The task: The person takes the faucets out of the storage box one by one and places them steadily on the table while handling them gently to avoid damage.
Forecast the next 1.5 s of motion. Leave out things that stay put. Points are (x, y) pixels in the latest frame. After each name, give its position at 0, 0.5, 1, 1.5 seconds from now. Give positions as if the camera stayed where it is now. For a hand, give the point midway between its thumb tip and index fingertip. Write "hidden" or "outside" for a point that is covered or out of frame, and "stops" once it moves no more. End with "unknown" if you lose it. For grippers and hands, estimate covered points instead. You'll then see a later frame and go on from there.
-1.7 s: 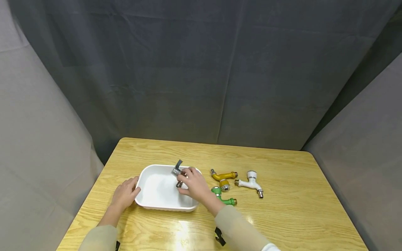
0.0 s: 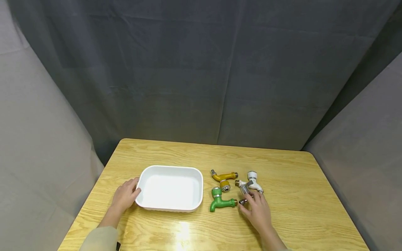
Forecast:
silver metal faucet: (246, 192) (248, 201) stops
right hand: (246, 199) (249, 207) stops

